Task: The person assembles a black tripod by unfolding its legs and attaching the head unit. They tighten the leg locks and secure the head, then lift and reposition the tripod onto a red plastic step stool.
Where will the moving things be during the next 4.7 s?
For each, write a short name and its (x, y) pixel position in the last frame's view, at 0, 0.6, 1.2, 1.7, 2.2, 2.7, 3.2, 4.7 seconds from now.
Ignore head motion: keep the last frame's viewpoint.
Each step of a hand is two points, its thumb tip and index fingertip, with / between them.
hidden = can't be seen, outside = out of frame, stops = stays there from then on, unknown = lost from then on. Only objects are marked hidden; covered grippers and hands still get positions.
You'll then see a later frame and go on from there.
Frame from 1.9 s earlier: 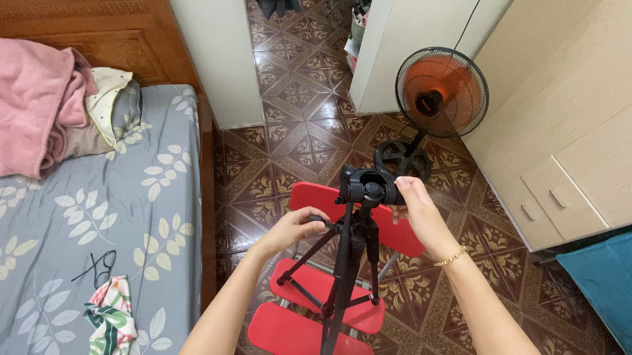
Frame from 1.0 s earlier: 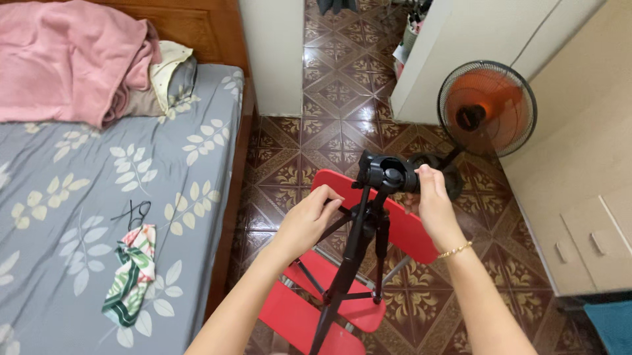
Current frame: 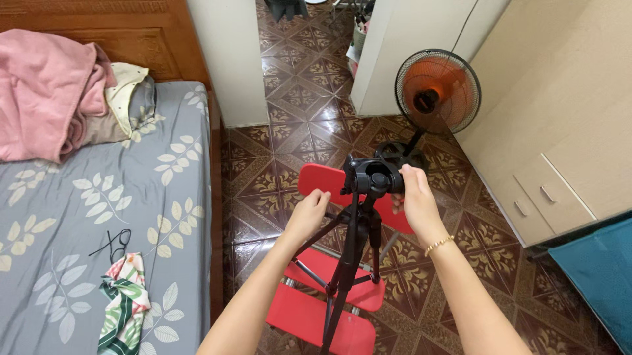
black tripod: (359, 227) (358, 221) (356, 223) (356, 211) (355, 212) (354, 215) stops
left hand: (328, 194)/(321, 203) (334, 208)/(331, 207) (332, 225)/(328, 219) (332, 189)/(329, 181) (326, 201)/(326, 188) (327, 223)/(321, 215) (330, 220)/(324, 217) (336, 216)/(335, 197)
right hand: (408, 170)/(398, 177) (406, 162)/(396, 175) (406, 156)/(397, 173) (401, 144)/(397, 157) (402, 146)/(396, 160) (402, 147)/(395, 161) (408, 145)/(400, 161) (408, 144)/(401, 159)

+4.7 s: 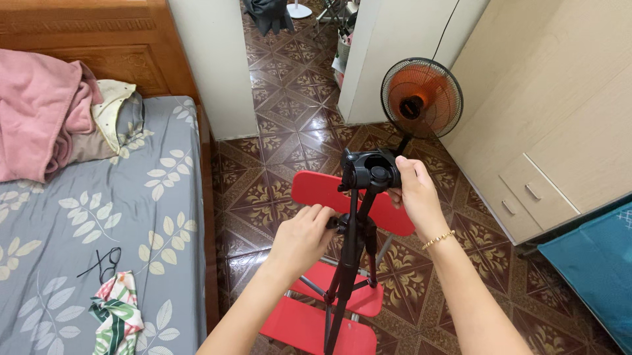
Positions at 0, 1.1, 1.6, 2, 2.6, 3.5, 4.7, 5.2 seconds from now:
black tripod: (355, 233) (354, 243) (354, 244) (353, 243) (354, 243) (352, 245) stops
left hand: (332, 234)/(331, 214) (320, 226)/(316, 226) (316, 231)/(313, 248) (332, 225)/(319, 235) (327, 208)/(320, 221) (327, 214)/(317, 234) (319, 228)/(310, 250) (314, 208)/(310, 227)
right hand: (401, 158)/(394, 172) (400, 178)/(392, 188) (400, 174)/(393, 187) (401, 174)/(394, 188) (401, 177)/(393, 190) (396, 184)/(389, 195) (388, 201)/(383, 205) (388, 202)/(382, 209)

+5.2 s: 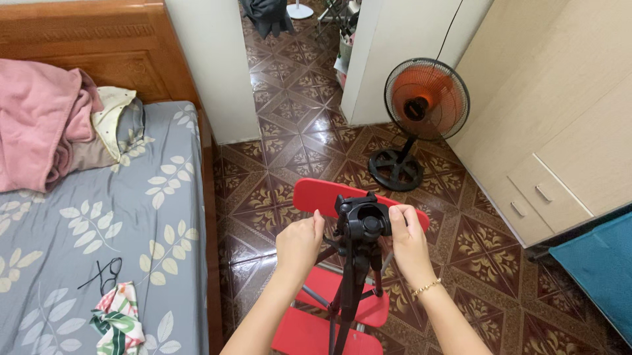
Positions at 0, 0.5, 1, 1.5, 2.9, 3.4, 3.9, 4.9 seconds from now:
left hand: (319, 215)/(314, 233) (321, 238)/(318, 257) (321, 242)/(316, 254) (320, 241)/(317, 253) (314, 224)/(311, 246) (330, 250)/(321, 266) (326, 261)/(322, 265) (324, 230)/(323, 235)

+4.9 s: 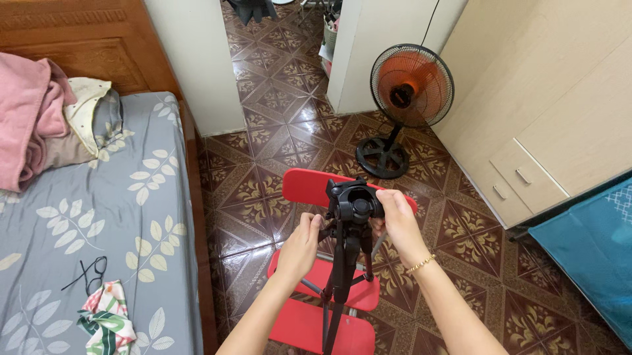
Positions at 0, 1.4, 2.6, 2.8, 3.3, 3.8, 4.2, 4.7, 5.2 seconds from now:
black tripod: (349, 242) (349, 245) (308, 246) (311, 252) (323, 274) (323, 351) (319, 328) (322, 249) (318, 209)
left hand: (314, 219)/(314, 224) (384, 193)/(381, 183) (316, 217)/(296, 199) (318, 262)/(277, 245) (333, 295)/(312, 298) outside (322, 348)/outside (327, 303)/(309, 291) (325, 313)/(304, 301)
right hand: (381, 192)/(376, 201) (393, 192)/(375, 191) (340, 257)/(334, 242) (339, 254)/(336, 238) (355, 279)/(346, 259) (357, 350)/(334, 335) (340, 322)/(332, 304) (338, 245)/(334, 235) (331, 206)/(328, 199)

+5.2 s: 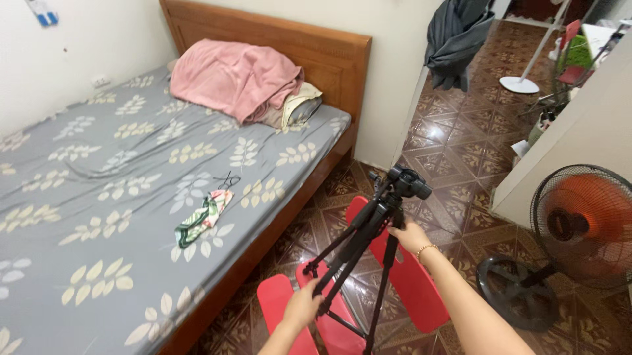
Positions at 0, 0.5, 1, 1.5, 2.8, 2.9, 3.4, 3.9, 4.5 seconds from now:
black tripod: (375, 222) (391, 214) (394, 215) (391, 210) (408, 222) (409, 221) (409, 220) (414, 220) (420, 218)
left hand: (322, 297)/(317, 277) (335, 304)/(328, 274) (345, 286)/(337, 263) (382, 260)/(357, 237) (369, 257)/(367, 250) (369, 256)/(368, 248) (367, 255)/(371, 242) (372, 256)/(373, 245) (379, 250)/(374, 238)
right hand: (387, 228)/(390, 224) (405, 217)/(414, 214) (408, 218)/(418, 219) (406, 217)/(416, 219) (418, 230)/(427, 229) (419, 231)/(427, 229) (417, 231)/(430, 233) (422, 233)/(432, 235) (423, 237)/(442, 234)

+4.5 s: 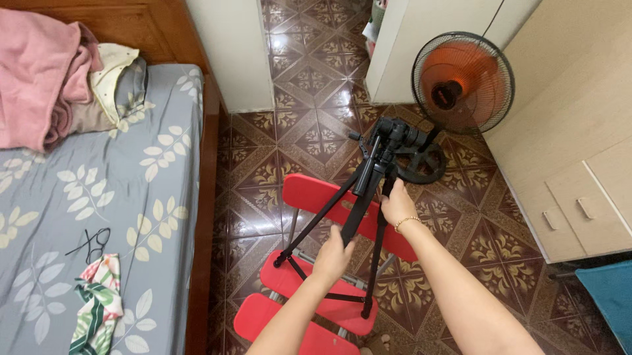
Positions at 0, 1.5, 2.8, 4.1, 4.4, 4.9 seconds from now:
black tripod: (372, 179) (365, 182) (365, 169) outside outside outside
left hand: (355, 241)/(340, 229) (362, 207)/(356, 204) (358, 203)/(339, 196) (444, 5)/(428, 3) outside outside
right hand: (382, 196)/(396, 181) (377, 200)/(388, 187) (373, 184)/(372, 186) outside outside outside

